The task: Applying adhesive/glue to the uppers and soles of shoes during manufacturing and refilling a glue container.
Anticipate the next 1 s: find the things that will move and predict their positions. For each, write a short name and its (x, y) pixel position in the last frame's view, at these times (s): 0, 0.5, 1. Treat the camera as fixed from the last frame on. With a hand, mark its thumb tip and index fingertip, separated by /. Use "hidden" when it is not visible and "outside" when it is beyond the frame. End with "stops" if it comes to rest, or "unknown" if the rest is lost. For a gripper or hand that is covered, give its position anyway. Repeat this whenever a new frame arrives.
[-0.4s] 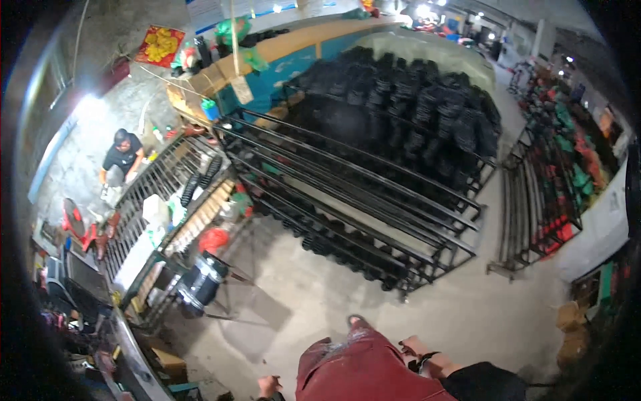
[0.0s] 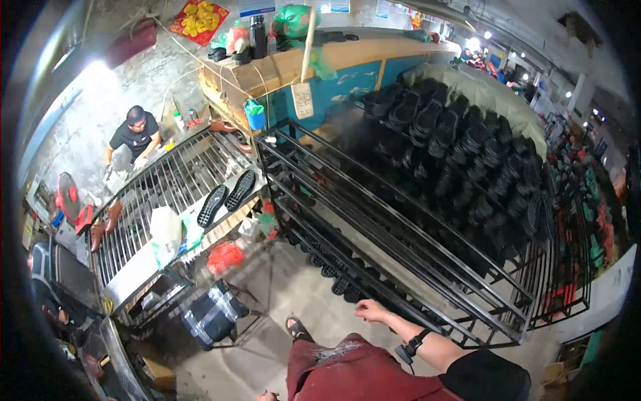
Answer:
small white cap: hidden (269, 114) (283, 52)
left hand: (270, 391)/(276, 394) (220, 274)/(220, 274) (212, 296)/(211, 300)
right hand: (354, 314)/(356, 312) (268, 112)/(272, 112) (287, 49)/(296, 50)

